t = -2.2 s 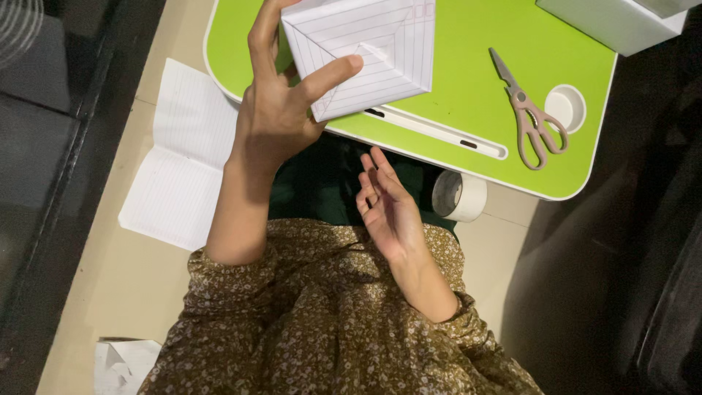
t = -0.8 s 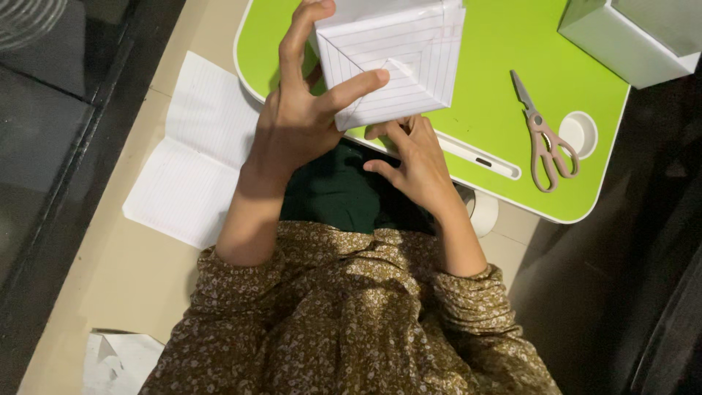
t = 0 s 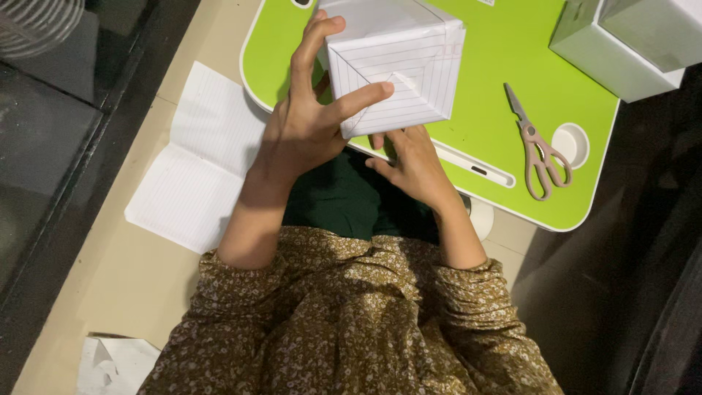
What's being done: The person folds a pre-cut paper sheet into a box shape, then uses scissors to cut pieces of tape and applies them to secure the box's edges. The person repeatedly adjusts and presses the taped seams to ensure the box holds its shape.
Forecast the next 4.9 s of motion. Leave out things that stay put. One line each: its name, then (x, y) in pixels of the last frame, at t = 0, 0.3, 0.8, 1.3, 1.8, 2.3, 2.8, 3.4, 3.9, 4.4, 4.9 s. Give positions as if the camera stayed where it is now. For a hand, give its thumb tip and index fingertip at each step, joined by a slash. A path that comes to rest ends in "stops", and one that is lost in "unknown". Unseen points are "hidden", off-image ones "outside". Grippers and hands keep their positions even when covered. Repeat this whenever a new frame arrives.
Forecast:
box wrapped in lined paper: (393, 64) (395, 65) (395, 66) (396, 65) (397, 66) (396, 65) (398, 67) (399, 68) (402, 74) (416, 83) (430, 83)
strip of clear tape: hidden hidden hidden hidden hidden hidden hidden hidden (458, 146) (458, 122) (463, 121)
left hand: (362, 102)/(381, 88) (368, 106)/(385, 86) (368, 107)/(387, 91) (363, 105)/(386, 89) (367, 108)/(386, 90) (372, 106)/(385, 89) (376, 111)/(391, 92) (376, 115)/(391, 91) (371, 116)/(396, 97) (377, 126)/(409, 110) (385, 125)/(428, 124)
right hand: (370, 164)/(377, 130) (369, 165)/(372, 141) (375, 155)/(374, 135) (373, 146)/(368, 125) (373, 149)/(362, 130) (382, 150)/(366, 117) (371, 157)/(365, 137) (378, 159)/(372, 140) (485, 142)/(482, 143) (515, 123)/(493, 120) (485, 121)/(481, 126)

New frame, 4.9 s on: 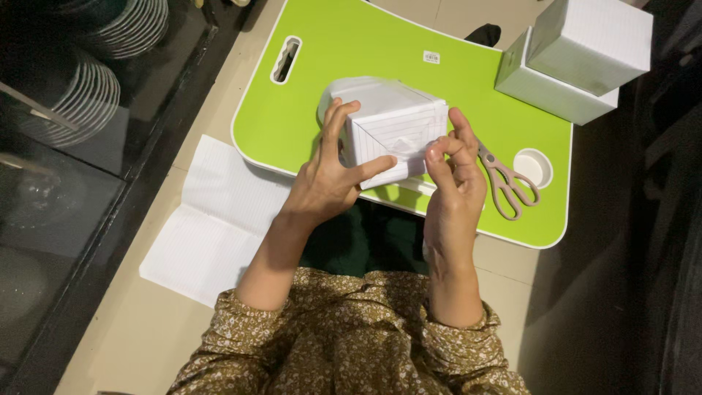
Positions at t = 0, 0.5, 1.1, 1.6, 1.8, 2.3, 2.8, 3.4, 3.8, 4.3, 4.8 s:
box wrapped in lined paper: (389, 129) (392, 129) (393, 132) (391, 134) (392, 134) (390, 138) (398, 141) stops
left hand: (360, 166)/(391, 161) (361, 169)/(395, 163) (362, 168)/(394, 163) (361, 176)/(391, 167) (359, 176)/(391, 167) (372, 172)/(383, 154) (379, 178)/(376, 152) (386, 180)/(356, 157) (386, 182)/(359, 165) stops
right hand: (432, 153)/(430, 157) (421, 154)/(421, 156) (407, 148)/(422, 153) (417, 141)/(472, 129) (397, 148)/(469, 128) (419, 145)/(480, 129) (408, 151)/(480, 129) (431, 145)/(485, 129) (439, 135)/(449, 116) (445, 133)/(470, 125) (454, 133)/(459, 137)

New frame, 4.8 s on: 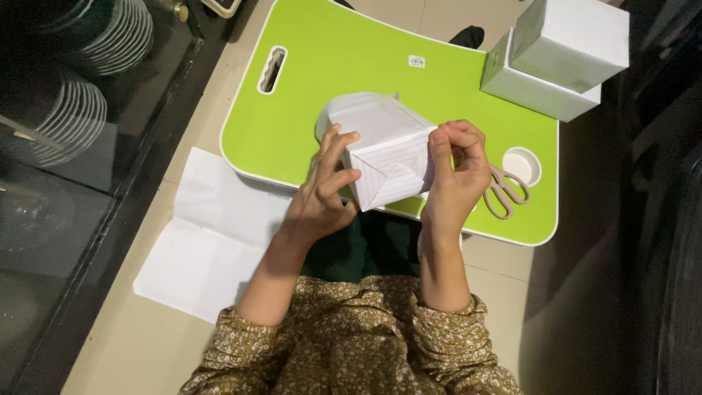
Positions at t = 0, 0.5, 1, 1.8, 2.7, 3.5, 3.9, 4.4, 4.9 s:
box wrapped in lined paper: (384, 148) (390, 141) (394, 142) (356, 123) (270, 117) (264, 117) (269, 117) (276, 110) (284, 115)
left hand: (375, 187)/(349, 172) (378, 181)/(352, 163) (370, 187)/(393, 173) (354, 170)/(320, 117) (288, 149)/(223, 118) (292, 148)/(214, 114) (297, 154)/(221, 115) (297, 154)/(229, 114) (297, 156)/(235, 114)
right hand: (438, 133)/(443, 136) (447, 165)/(467, 145) (412, 179)/(442, 157) (407, 193)/(406, 182) (331, 200)/(332, 178) (324, 195)/(328, 192) (323, 190)/(328, 186) (325, 186)/(328, 184) (349, 173)/(352, 174)

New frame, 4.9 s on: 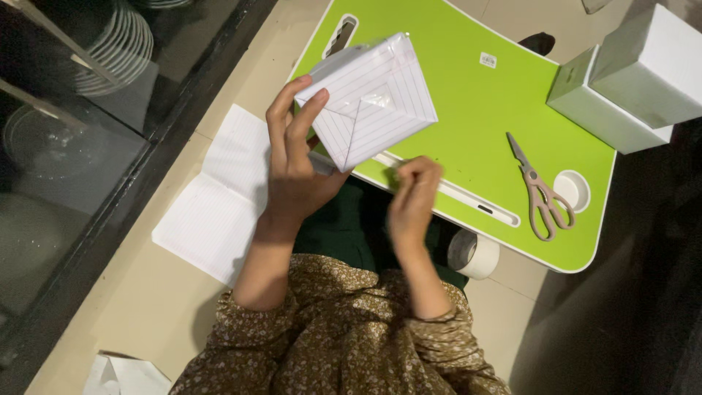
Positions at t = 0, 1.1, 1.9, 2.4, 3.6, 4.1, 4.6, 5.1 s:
box wrapped in lined paper: (366, 99) (417, 129) (455, 153) (455, 151) (449, 145) stops
strip of clear tape: (389, 168) (469, 197) (483, 186) (481, 183) (479, 185) (471, 182) hidden hidden
left hand: (364, 145)/(319, 91) (400, 170)/(384, 119) (431, 201)/(432, 157) (428, 198)/(435, 160) (426, 192)/(437, 173) (427, 199)/(428, 170) (418, 192)/(432, 169) (422, 193)/(444, 168)
right hand: (402, 168)/(406, 169) (488, 221)/(495, 207) (518, 200)/(552, 199) (508, 200)/(545, 201) (479, 186)/(584, 191) (498, 184)/(505, 168) (475, 183)/(505, 171) (490, 178)/(503, 173)

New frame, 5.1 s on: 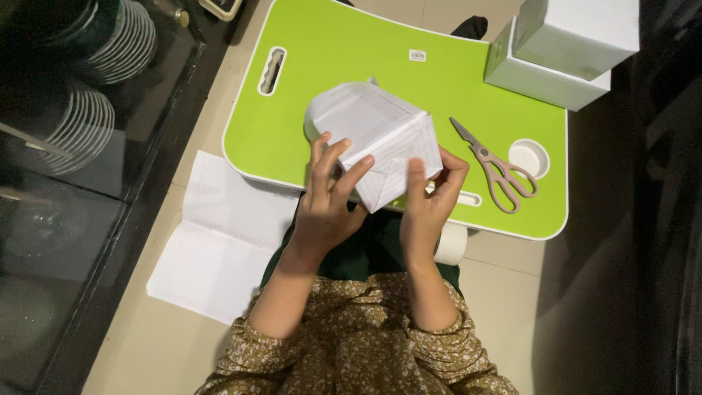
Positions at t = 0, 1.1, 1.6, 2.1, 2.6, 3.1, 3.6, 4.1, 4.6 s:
box wrapped in lined paper: (376, 140) (355, 139) (246, 123) (222, 126) (227, 124) (230, 124) (232, 124) (233, 124) (269, 130)
strip of clear tape: hidden hidden hidden hidden hidden hidden (287, 179) (308, 160) (360, 174)
left hand: (367, 189)/(367, 161) (351, 187)/(341, 151) (272, 159)/(201, 138) (255, 158)/(179, 139) (255, 159)/(183, 139) (260, 161)/(189, 138) (262, 161)/(190, 139) (266, 162)/(191, 141) (289, 166)/(228, 142)
right hand: (419, 161)/(432, 154) (425, 165)/(416, 153) (348, 198)/(348, 193) (306, 191)/(306, 175) (295, 188)/(296, 180) (293, 190)/(292, 181) (294, 180)/(295, 175) (327, 156)/(328, 154) (378, 175)/(378, 171)

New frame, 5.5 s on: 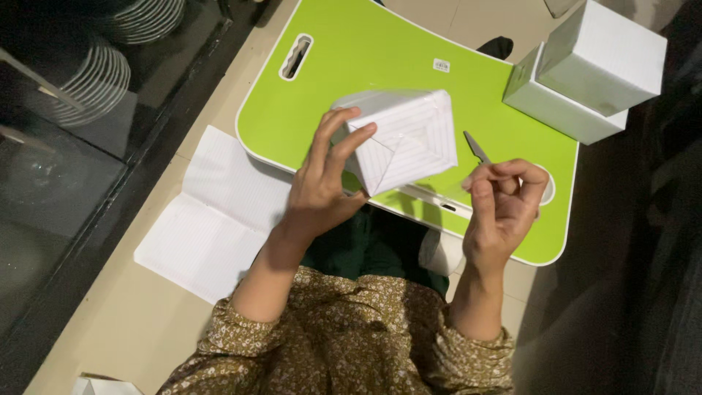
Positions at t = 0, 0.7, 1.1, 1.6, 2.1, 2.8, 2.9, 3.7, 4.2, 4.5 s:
box wrapped in lined paper: (399, 137) (409, 141) (410, 139) (401, 138) (394, 136) (404, 140) (403, 141) (424, 163) (425, 170) (423, 173)
strip of clear tape: (468, 181) (407, 156) (401, 158) (392, 165) hidden hidden hidden hidden hidden hidden
left hand: (369, 181)/(370, 129) (378, 183)/(385, 125) (371, 181)/(384, 126) (373, 178)/(382, 133) (373, 178)/(373, 136) (391, 186)/(373, 146) (378, 184)/(372, 147) (401, 203)/(376, 127) (399, 212)/(384, 135) (398, 213)/(387, 142)
right hand: (476, 179)/(501, 170) (417, 169)/(429, 145) (412, 169)/(419, 150) (385, 184)/(404, 143) (385, 171)/(455, 123) (390, 174)/(489, 126) (397, 170)/(471, 125) (421, 168)/(483, 135) (456, 151)/(481, 148) (474, 146)/(480, 146)

